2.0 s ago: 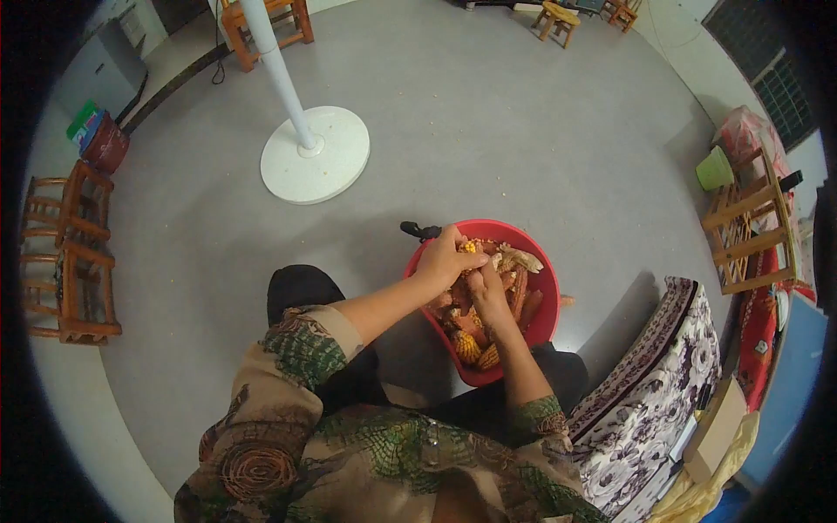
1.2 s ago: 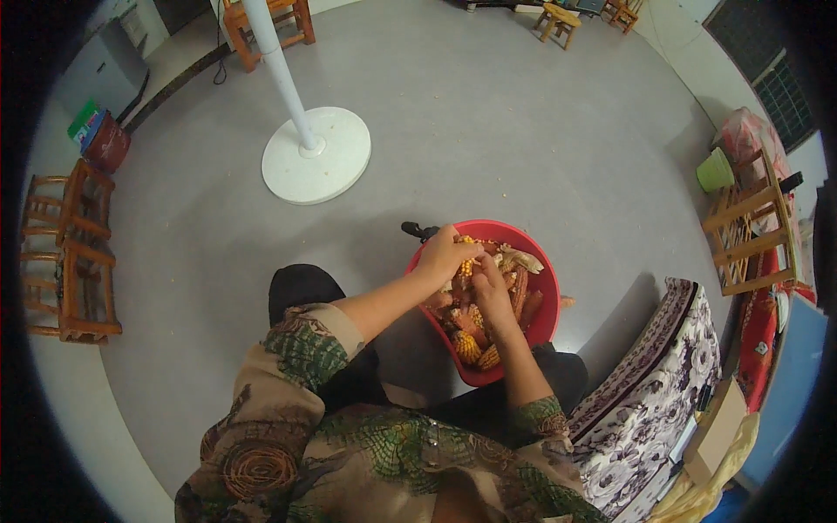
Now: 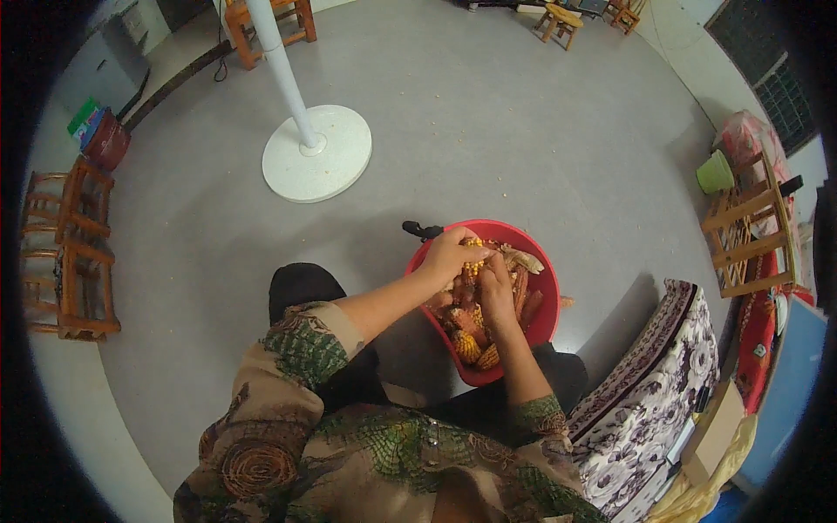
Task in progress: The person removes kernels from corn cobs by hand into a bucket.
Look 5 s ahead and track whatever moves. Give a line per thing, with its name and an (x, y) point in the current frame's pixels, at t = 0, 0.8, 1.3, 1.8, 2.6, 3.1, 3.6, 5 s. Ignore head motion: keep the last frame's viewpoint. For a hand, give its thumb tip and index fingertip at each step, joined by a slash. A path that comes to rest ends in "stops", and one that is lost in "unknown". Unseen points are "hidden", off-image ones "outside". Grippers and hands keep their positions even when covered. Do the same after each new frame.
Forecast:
left hand: (486, 251)/(478, 246) (483, 248)/(482, 245) (479, 243)/(484, 239) (474, 233)/(478, 230) (481, 247)/(486, 241) (481, 249)/(485, 242) (476, 240)/(483, 229) (484, 247)/(488, 233)
right hand: (482, 270)/(473, 256) (484, 264)/(472, 254) (487, 263)/(477, 251) (490, 262)/(484, 253) (485, 269)/(478, 249) (483, 271)/(477, 250) (486, 261)/(480, 247) (501, 256)/(487, 253)

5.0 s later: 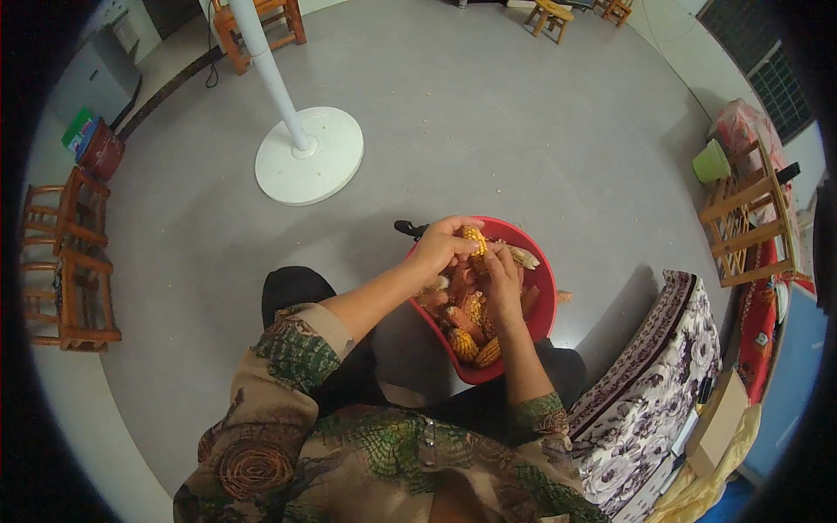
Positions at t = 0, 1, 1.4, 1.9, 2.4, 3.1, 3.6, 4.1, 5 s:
left hand: (476, 244)/(479, 230) (471, 265)/(481, 247) (469, 258)/(475, 242) (465, 263)/(474, 246) (466, 264)/(471, 247) (469, 265)/(475, 247) (466, 268)/(478, 250) (464, 268)/(475, 250) (466, 267)/(469, 238)
right hand: (493, 252)/(479, 250) (478, 267)/(477, 252) (477, 264)/(471, 250) (479, 263)/(474, 253) (477, 265)/(469, 251) (479, 268)/(472, 254) (479, 266)/(471, 254) (475, 268)/(468, 255) (480, 263)/(469, 254)

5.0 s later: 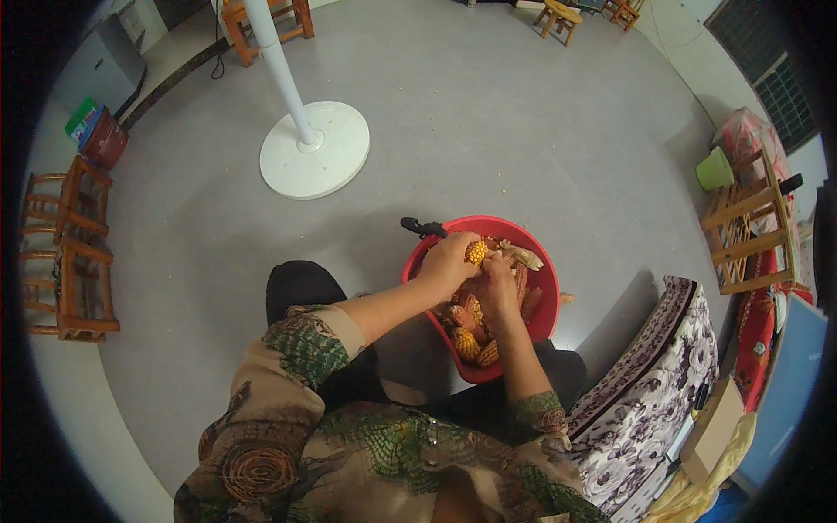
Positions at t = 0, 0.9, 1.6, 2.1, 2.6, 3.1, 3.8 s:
right hand: (486, 262)/(476, 254) (486, 261)/(479, 252) (483, 265)/(480, 245) stops

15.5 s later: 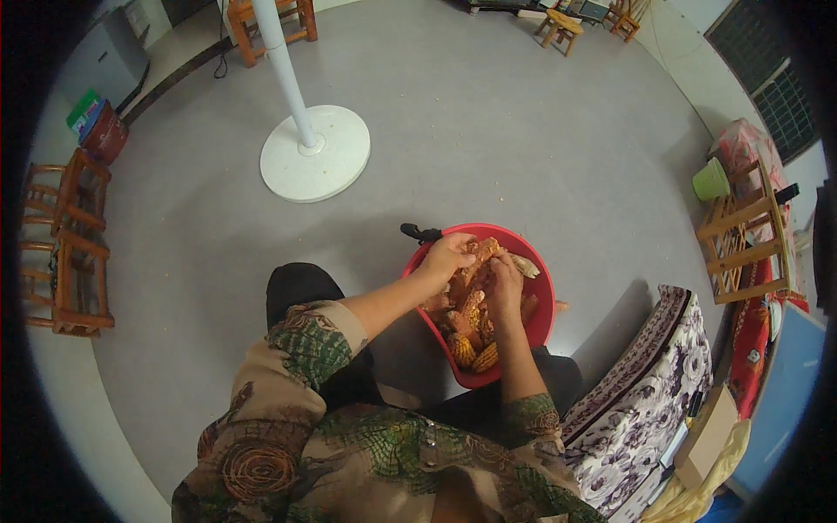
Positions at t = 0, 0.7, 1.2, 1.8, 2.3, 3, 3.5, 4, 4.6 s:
partly shelled yellow corn cob: (480, 254) (481, 249) (478, 250) (486, 255) (484, 252) (479, 254) (490, 254) (500, 259) (493, 260)
left hand: (474, 256)/(479, 240) (477, 259)/(484, 249) (464, 249)/(481, 238) (473, 259)/(487, 244) (479, 253)/(480, 256) (475, 259)/(473, 260) (488, 258)/(488, 257) (493, 261)/(500, 258) (483, 261)/(481, 258)
right hand: (494, 262)/(485, 252) (503, 259)/(504, 250) (496, 257)/(489, 244) (490, 263)/(490, 246) (492, 258)/(492, 242) (490, 261)/(488, 243) (503, 260)/(497, 241) (510, 265)/(505, 245) (503, 265)/(496, 245)

